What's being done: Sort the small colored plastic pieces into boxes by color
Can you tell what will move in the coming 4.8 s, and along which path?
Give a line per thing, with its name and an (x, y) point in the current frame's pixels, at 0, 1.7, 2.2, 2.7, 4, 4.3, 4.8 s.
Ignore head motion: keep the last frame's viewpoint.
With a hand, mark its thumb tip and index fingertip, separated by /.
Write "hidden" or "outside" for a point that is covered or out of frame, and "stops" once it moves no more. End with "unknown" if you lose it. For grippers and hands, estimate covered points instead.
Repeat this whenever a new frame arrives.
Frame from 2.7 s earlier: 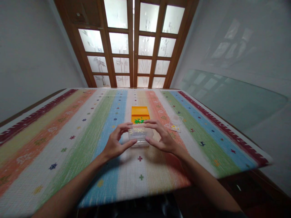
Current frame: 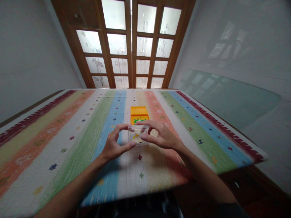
small clear plastic box: (137, 134) (117, 128) (116, 128) stops
orange box with yellow printed lid: (140, 116) (140, 117) hidden hidden (131, 116) (129, 119) (125, 117)
left hand: (134, 142)/(131, 128) (117, 134)/(116, 126) (119, 128)/(118, 121) (125, 129)/(118, 114) (124, 135)/(115, 111) (119, 131)/(114, 111) (116, 127)/(110, 109)
right hand: (140, 137)/(135, 126) (146, 113)/(147, 113) unknown

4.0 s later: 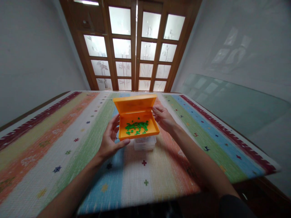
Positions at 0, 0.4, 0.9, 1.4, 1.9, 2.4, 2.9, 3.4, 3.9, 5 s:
large clear plastic box: (145, 143) (145, 143) (145, 143) (145, 143) (145, 143) (145, 143) (145, 143) (145, 143) (145, 143) (149, 127)
small clear plastic box: (122, 134) (122, 134) (122, 134) (122, 134) (122, 134) (122, 133) (132, 130) (145, 135) (146, 136) (149, 121)
orange box with yellow printed lid: (137, 119) (134, 123) (131, 121) (136, 121) (145, 110) (149, 122) (149, 123) (149, 123) (150, 124) (159, 126)
left hand: (130, 139)/(121, 114) (125, 135)/(120, 115) (123, 131)/(116, 112) unknown
right hand: (150, 107)/(147, 111) (149, 113)/(146, 111) (147, 136)/(138, 118) (144, 123)/(142, 116) (152, 114)/(152, 106) (153, 123)/(151, 119) (153, 125)/(149, 123) (154, 126)/(149, 123) (156, 122)/(153, 120) (153, 138)/(152, 117)

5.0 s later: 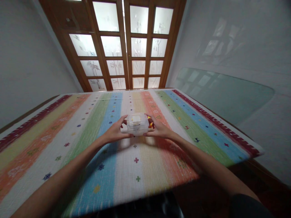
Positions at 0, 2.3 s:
large clear plastic box: (137, 125) (160, 109)
small clear plastic box: (136, 119) (162, 103)
orange box with yellow printed lid: (150, 123) (159, 114)
left hand: (132, 135)/(130, 117) (124, 135)/(119, 141)
right hand: (144, 135)/(142, 115) (159, 119)/(166, 106)

